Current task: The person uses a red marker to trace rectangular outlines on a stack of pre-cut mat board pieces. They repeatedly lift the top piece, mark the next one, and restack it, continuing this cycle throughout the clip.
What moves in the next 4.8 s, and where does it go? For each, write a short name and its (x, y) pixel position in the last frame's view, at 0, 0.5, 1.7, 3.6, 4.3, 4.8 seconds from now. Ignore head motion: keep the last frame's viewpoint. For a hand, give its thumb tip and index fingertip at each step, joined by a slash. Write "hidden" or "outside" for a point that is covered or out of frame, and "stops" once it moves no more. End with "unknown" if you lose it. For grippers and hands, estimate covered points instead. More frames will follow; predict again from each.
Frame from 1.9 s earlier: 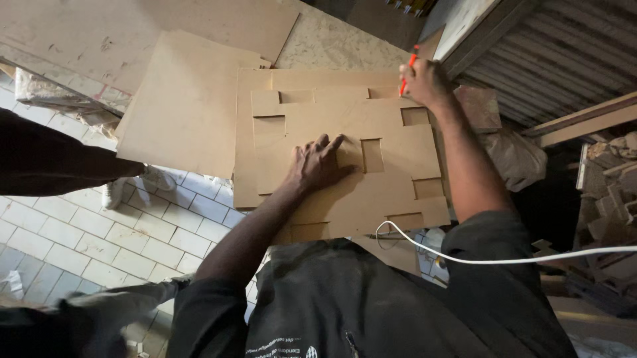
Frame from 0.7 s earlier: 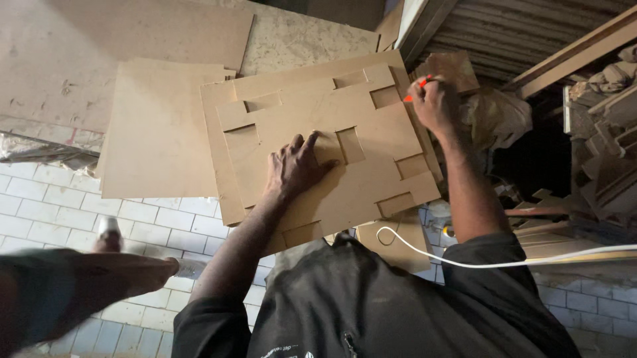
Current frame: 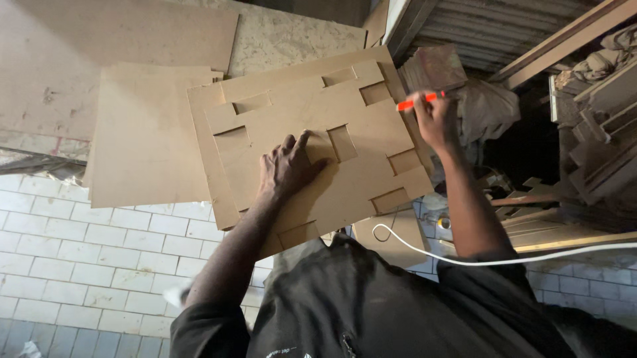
red marker pencil: (420, 100) (424, 152) (399, 199) (369, 186) (389, 169) (393, 171)
notched board template with rectangular cutouts: (317, 152) (317, 152) (317, 152) (326, 148) (346, 135) (357, 133)
plain brown mat board: hidden hidden hidden (317, 152) (265, 162) (133, 125)
left hand: (328, 165)/(308, 134) (328, 163)/(309, 133) (326, 160)/(305, 129) (252, 177)/(254, 171) (201, 177)/(212, 189) (95, 211)/(116, 203)
right hand: (416, 93)/(409, 103) (423, 149)/(417, 149) (390, 198)/(387, 196) (371, 227)/(353, 171) (386, 210)/(375, 167) (388, 215)/(377, 163)

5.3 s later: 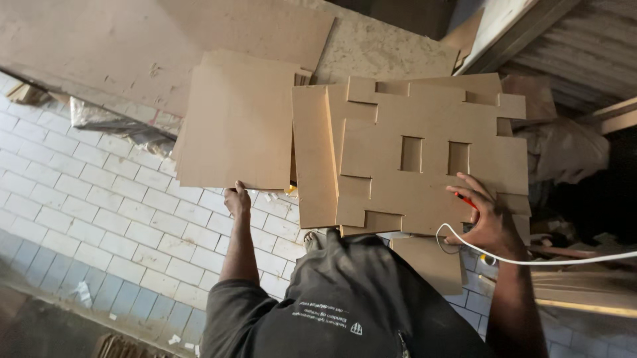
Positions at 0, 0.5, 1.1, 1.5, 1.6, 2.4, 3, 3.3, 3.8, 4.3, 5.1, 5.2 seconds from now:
red marker pencil: (467, 200) (467, 203) (503, 146) (502, 148) (499, 154) (492, 174) (479, 142) (482, 144) (484, 152) (557, 160) (534, 162) (531, 162)
notched board template with rectangular cutouts: (435, 156) (427, 152) (406, 151) (407, 155) (401, 159) (390, 176) (386, 154) (384, 157) (379, 157) (406, 137) (410, 139) (412, 136)
plain brown mat board: (239, 121) (235, 114) (228, 114) stops
plain brown mat board: (398, 154) (398, 154) (414, 149) (410, 154) (406, 158) (396, 179) (385, 157) (384, 159) (384, 159) (421, 135) stops
left hand: (236, 172)/(237, 179) (238, 160)/(228, 166) (335, 169)/(317, 166) (335, 178)/(317, 171) (329, 179)/(312, 175) (316, 168)/(303, 171) (311, 155)/(295, 157) (309, 156)/(296, 160) (318, 152)/(287, 154) (310, 149)/(277, 148) (319, 161)/(280, 145) (323, 160)/(284, 142)
right hand: (448, 242)/(449, 188) (452, 224)/(454, 183) (475, 158)/(498, 139) (476, 160)/(498, 151) (471, 167)/(495, 160) (461, 180)/(483, 179) (456, 159)/(481, 158) (455, 161)/(480, 158) (455, 164)/(474, 160) (509, 154)/(525, 150) (494, 158)/(509, 155) (495, 156)/(510, 153)

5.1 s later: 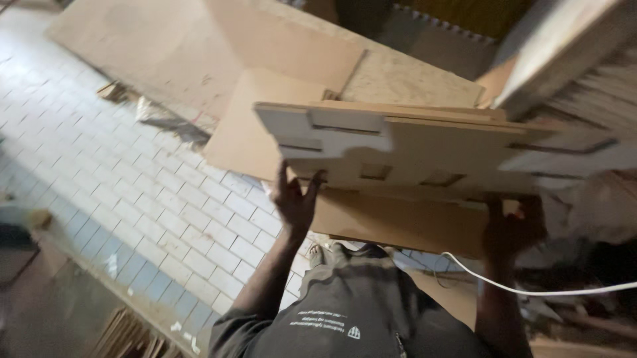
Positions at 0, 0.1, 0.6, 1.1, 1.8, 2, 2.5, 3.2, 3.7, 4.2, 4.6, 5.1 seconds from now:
red marker pencil: (533, 206) (531, 206) (518, 205) (527, 199) (492, 196) (506, 181) (373, 127) (332, 114) (359, 100) (319, 128) (331, 128) (328, 124)
notched board template with rectangular cutouts: (408, 167) (410, 165) (411, 163) (412, 152) (389, 182) (392, 184) (390, 181) (379, 177) stops
plain brown mat board: (408, 164) (410, 162) (410, 160) (412, 149) (390, 178) (392, 180) (390, 177) (379, 173) stops
left hand: (320, 174)/(288, 155) (323, 174)/(290, 154) (322, 170)/(287, 148) (320, 166)/(286, 141) (325, 192)/(304, 183) (331, 193)/(305, 182) (333, 189)/(311, 180) (326, 187)/(305, 179) stops
right hand: (494, 198)/(510, 196) (495, 196)/(510, 195) (494, 194)/(508, 192) (496, 187)/(513, 192) (460, 208)/(493, 215) (480, 190)/(502, 194) (363, 124)/(359, 122) (318, 108)/(321, 108) (343, 97)/(352, 106) (312, 129)/(313, 129) (323, 130)/(323, 133) (320, 125)/(326, 132)

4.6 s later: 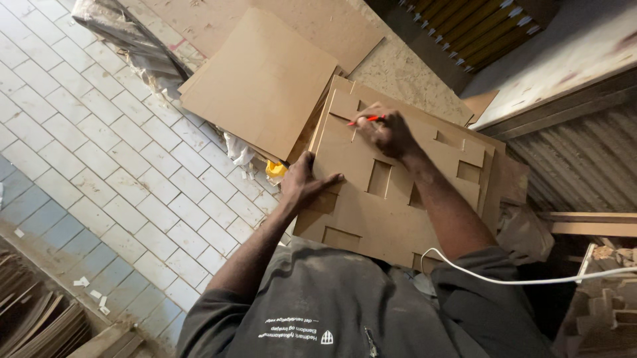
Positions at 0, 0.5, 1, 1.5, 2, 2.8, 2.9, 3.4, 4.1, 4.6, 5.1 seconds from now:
red marker pencil: (366, 120) (364, 115) (353, 193) (355, 204) (347, 196) (340, 253) (341, 244) (359, 261) (403, 172) (390, 170) (401, 194)
left hand: (341, 178)/(314, 160) (341, 179)/(317, 164) (340, 177)/(322, 165) (340, 177)/(327, 162) (339, 176)/(324, 159) (335, 179)/(322, 165) (334, 180)/(321, 166) (333, 180)/(320, 167) (334, 180)/(324, 164) (335, 180)/(323, 165) (334, 183)/(327, 136)
right hand: (358, 120)/(354, 123) (356, 114)/(357, 122) (342, 194)/(342, 191) (342, 203)/(336, 198) (340, 196)/(342, 197) (329, 252)/(331, 249) (330, 247)/(331, 242) (349, 258)/(355, 258) (397, 169)/(393, 172) (385, 168)/(378, 167) (400, 188)/(394, 194)

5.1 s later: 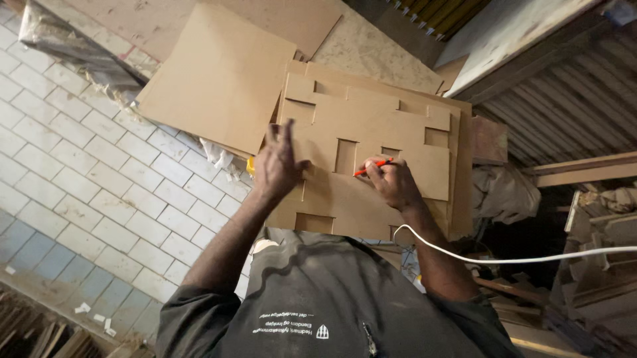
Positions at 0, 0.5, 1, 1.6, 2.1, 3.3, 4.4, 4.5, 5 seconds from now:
red marker pencil: (374, 166) (408, 156) (413, 169) (417, 169) (424, 107) (465, 131) (448, 210) (471, 212) (452, 221)
left hand: (307, 165)/(291, 119) (319, 170)/(346, 139) (354, 188)/(347, 129) (353, 193)/(365, 134) (351, 194)/(364, 132) (352, 194)/(365, 132) (349, 197)/(360, 133) stops
right hand: (372, 160)/(368, 167) (404, 152)/(398, 152) (405, 163)/(411, 172) (410, 165)/(404, 173) (418, 97)/(413, 95) (462, 121)/(453, 125) (453, 207)/(446, 205) (462, 208)/(456, 208) (452, 215)/(446, 220)

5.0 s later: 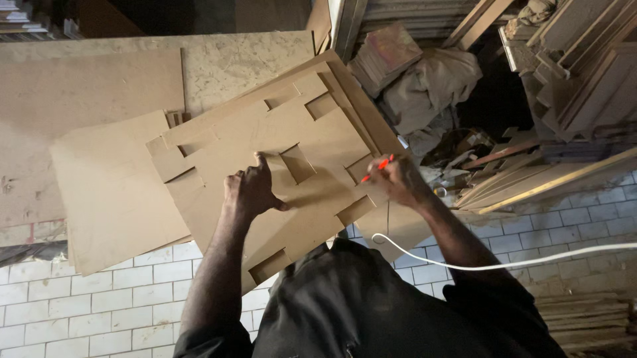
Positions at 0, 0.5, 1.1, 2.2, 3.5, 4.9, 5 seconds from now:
red marker pencil: (378, 168) (360, 217) (358, 215) (326, 194) (340, 174) (366, 127) (380, 121)
notched board template with rectangular cutouts: (278, 176) (278, 176) (278, 176) (280, 170) (298, 146) (281, 160) (280, 151)
plain brown mat board: (278, 172) (278, 172) (278, 172) (270, 172) (92, 202) (94, 215) (94, 215)
left hand: (286, 213)/(253, 153) (286, 211)/(252, 153) (287, 210)/(252, 152) (189, 220)/(198, 222) (108, 242)/(112, 254) (192, 211)/(172, 203) (179, 213)/(153, 205)
right hand: (373, 164)/(375, 170) (359, 223)/(353, 215) (352, 219)/(348, 217) (338, 233)/(309, 186) (341, 206)/(323, 166) (347, 144)/(364, 126) (359, 132)/(369, 116)

